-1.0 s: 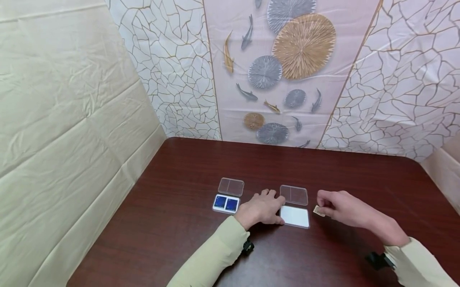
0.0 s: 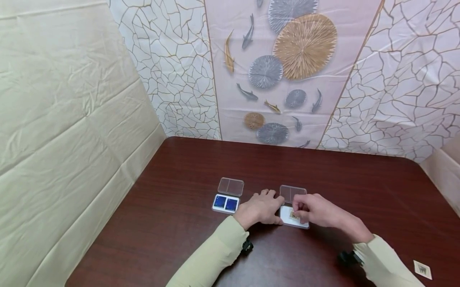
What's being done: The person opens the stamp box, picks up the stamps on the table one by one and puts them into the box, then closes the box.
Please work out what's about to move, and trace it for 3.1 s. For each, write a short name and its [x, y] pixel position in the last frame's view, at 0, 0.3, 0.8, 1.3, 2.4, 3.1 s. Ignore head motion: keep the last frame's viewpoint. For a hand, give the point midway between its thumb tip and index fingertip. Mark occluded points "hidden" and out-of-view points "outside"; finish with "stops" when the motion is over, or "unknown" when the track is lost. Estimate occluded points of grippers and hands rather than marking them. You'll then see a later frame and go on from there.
right hand: [298, 213] [294, 213] [292, 211] [291, 210] [312, 211] [341, 218]

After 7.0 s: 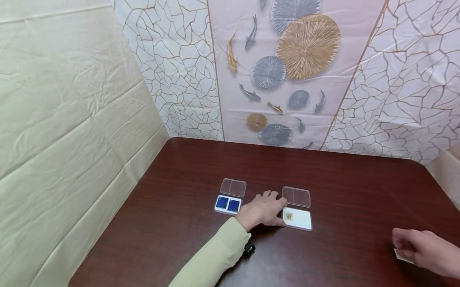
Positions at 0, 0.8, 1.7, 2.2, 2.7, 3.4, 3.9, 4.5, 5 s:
small cream and gold stamp: [402, 256] [365, 234] [336, 222] [314, 219] [304, 217] stops
left hand: [288, 216] [289, 216] [289, 216] [288, 216] [288, 215] [288, 215] [289, 215] [289, 210] [290, 200]
right hand: [403, 248] [362, 229] [334, 217] [313, 214] [305, 215] [301, 215] [303, 214] [306, 211] [311, 205]

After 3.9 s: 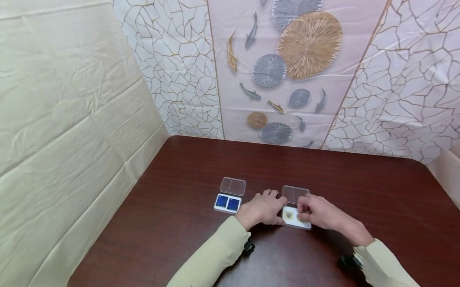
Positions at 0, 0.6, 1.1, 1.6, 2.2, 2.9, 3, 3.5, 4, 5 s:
left hand: [289, 214] [289, 209] [290, 199] [292, 195] [296, 192] [295, 194] [294, 194] [294, 195] [293, 195] [294, 200]
right hand: [302, 214] [306, 211] [311, 204] [310, 196] [307, 195] [305, 197] [305, 197] [306, 197] [306, 198] [307, 203]

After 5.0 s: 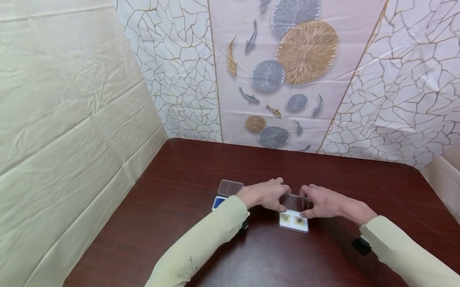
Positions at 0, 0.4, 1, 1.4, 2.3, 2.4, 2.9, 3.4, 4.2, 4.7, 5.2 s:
clear plastic box lid: [295, 203] [296, 207] [296, 218] [297, 220] [298, 222] stops
left hand: [291, 202] [291, 206] [291, 215] [292, 218] [292, 219] [292, 220] [292, 220] [287, 212] [258, 192] [241, 188] [231, 187]
right hand: [304, 205] [304, 210] [304, 218] [304, 221] [304, 223] [304, 223] [304, 223] [298, 218] [283, 204] [267, 196] [253, 189]

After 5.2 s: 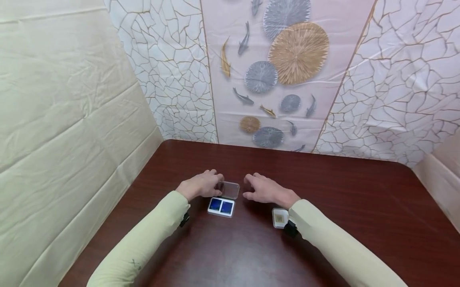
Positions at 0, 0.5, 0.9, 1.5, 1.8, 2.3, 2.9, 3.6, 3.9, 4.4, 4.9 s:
clear plastic box lid: [227, 190] [227, 189] [227, 189] [228, 189] [228, 189] [229, 189] [228, 191] [225, 196] [225, 198] [223, 203] [223, 205]
left hand: [226, 188] [226, 187] [226, 187] [227, 188] [227, 188] [228, 188] [227, 190] [224, 196] [223, 198] [222, 201] [221, 204]
right hand: [248, 189] [241, 188] [240, 189] [238, 190] [239, 191] [240, 191] [240, 194] [237, 199] [236, 201] [236, 204] [234, 208]

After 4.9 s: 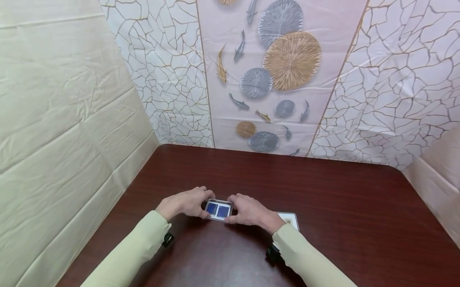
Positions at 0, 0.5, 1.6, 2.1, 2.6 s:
left hand: [218, 207] [217, 209] [216, 208] [217, 208] [224, 194]
right hand: [231, 211] [231, 212] [230, 211] [230, 211] [241, 202]

